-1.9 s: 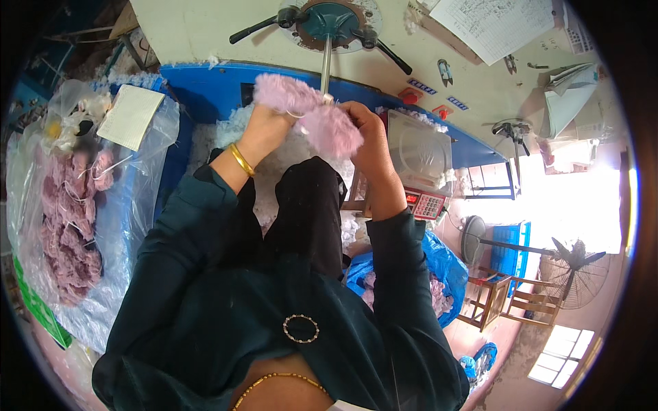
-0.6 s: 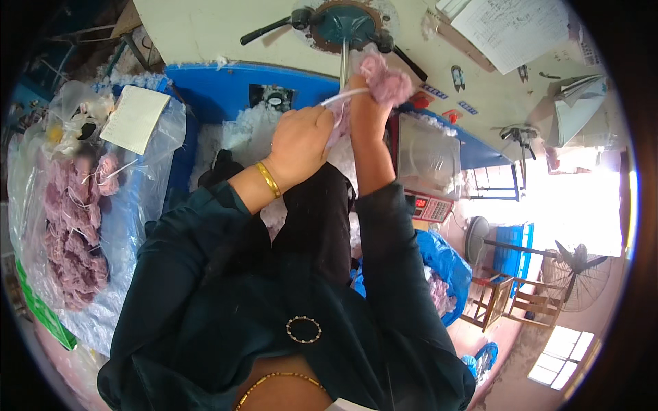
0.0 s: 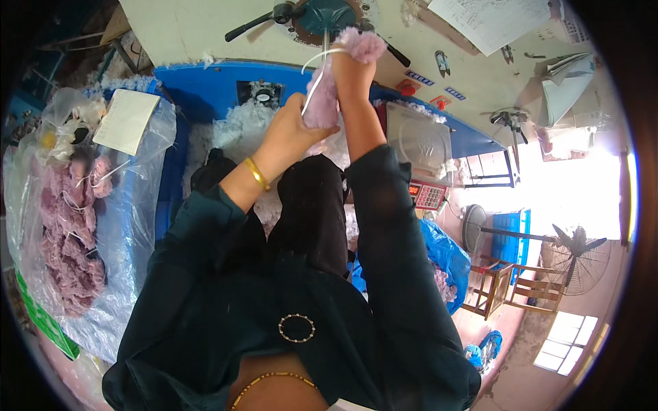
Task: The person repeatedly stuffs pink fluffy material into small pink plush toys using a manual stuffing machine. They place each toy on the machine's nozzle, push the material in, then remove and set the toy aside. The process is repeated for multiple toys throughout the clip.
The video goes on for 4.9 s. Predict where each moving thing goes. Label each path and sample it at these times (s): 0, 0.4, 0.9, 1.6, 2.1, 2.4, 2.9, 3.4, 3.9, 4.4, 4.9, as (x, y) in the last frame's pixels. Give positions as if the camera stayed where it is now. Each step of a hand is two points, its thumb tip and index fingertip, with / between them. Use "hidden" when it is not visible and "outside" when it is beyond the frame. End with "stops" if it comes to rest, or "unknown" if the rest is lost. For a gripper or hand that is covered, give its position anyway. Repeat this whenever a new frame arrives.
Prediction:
pink plush bunny toy: (325, 95) (322, 114) (299, 138) (317, 100) (309, 90) (310, 96) (314, 111) (316, 99) (312, 101) (305, 89) (316, 96)
left hand: (331, 130)/(312, 109) (305, 123)/(306, 113) (307, 115)/(323, 121) (320, 139)/(309, 122) (310, 100)/(314, 108) (316, 121)/(315, 115) (307, 134)/(310, 117) (326, 144)/(325, 117) (289, 108)/(298, 98) (320, 111)/(325, 99) (300, 105)/(305, 94)
right hand: (336, 44)/(345, 41) (345, 94)/(336, 90) (299, 172)/(318, 160) (324, 84)/(331, 86) (321, 58)/(332, 66) (322, 68)/(334, 80) (328, 99)/(340, 112) (331, 103)/(341, 114) (325, 99)/(335, 112) (302, 110)/(328, 81) (291, 108)/(332, 83)

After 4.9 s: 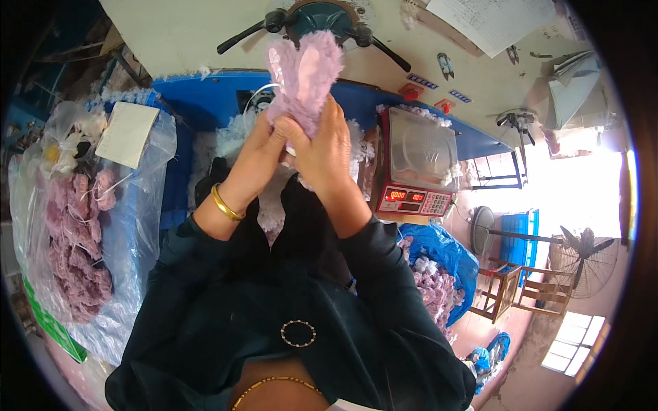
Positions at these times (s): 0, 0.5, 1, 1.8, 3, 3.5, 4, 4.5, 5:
pink plush bunny toy: (100, 191) (100, 191) (100, 191) (86, 199) (285, 202) (292, 200) (294, 135) (304, 100) (301, 113)
left hand: (287, 119)/(293, 106) (300, 126)/(300, 108) (306, 123)/(292, 112) (102, 200)/(98, 197) (278, 151)/(298, 150) (281, 192)/(284, 169) (294, 120)/(299, 101) (297, 80)/(303, 76) (301, 139)/(306, 119)
right hand: (278, 123)/(320, 93) (288, 115)/(311, 99) (302, 94)/(304, 89) (424, 222)/(428, 208) (309, 184)/(295, 153) (308, 207)/(297, 196) (328, 135)/(332, 117) (319, 53)/(334, 44) (304, 117)/(320, 99)

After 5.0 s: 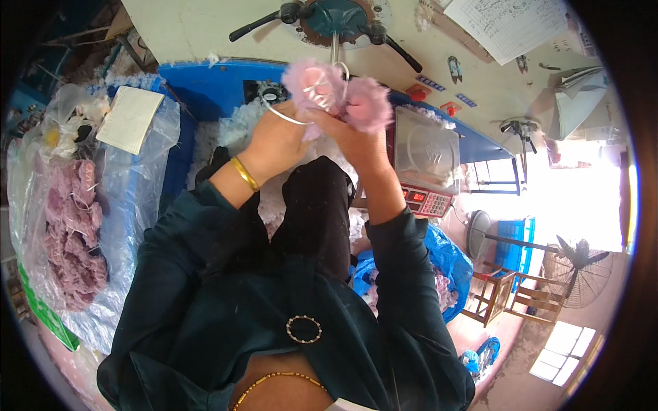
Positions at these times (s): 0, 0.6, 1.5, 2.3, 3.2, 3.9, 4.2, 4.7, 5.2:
pink plush bunny toy: (329, 105) (333, 112) (312, 142) (318, 109) (315, 116) (332, 96) (325, 92) (343, 113) (329, 94)
left hand: (313, 133)/(320, 113) (327, 137)/(311, 118) (309, 97)/(332, 105) (312, 107)/(324, 104) (320, 142)/(321, 126) (330, 144)/(331, 117) (323, 138)/(323, 106) (323, 111)/(329, 103) (324, 110)/(328, 94)
right hand: (318, 110)/(336, 94) (345, 70)/(355, 57) (318, 136)/(337, 140) (322, 76)/(336, 85) (322, 88)/(336, 98) (331, 102)/(342, 113) (328, 100)/(338, 112) (355, 101)/(349, 92) (318, 110)/(328, 87)

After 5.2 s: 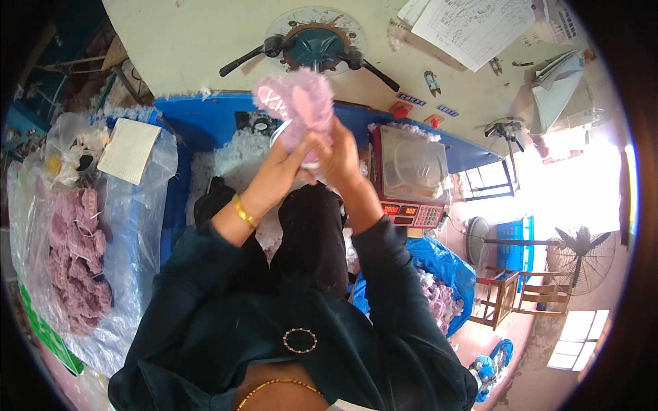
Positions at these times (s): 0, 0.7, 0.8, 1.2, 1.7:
pink plush bunny toy: (305, 123) (305, 135) (310, 136) (310, 120) (388, 159)
left hand: (308, 136)/(311, 121) (297, 154)/(291, 132) (312, 151)/(302, 127) (312, 112)/(301, 108) (305, 199)/(315, 193)
right hand: (302, 137)/(310, 114) (299, 136)/(310, 124) (319, 126)/(319, 118) (316, 89)/(317, 101) (380, 171)/(393, 155)

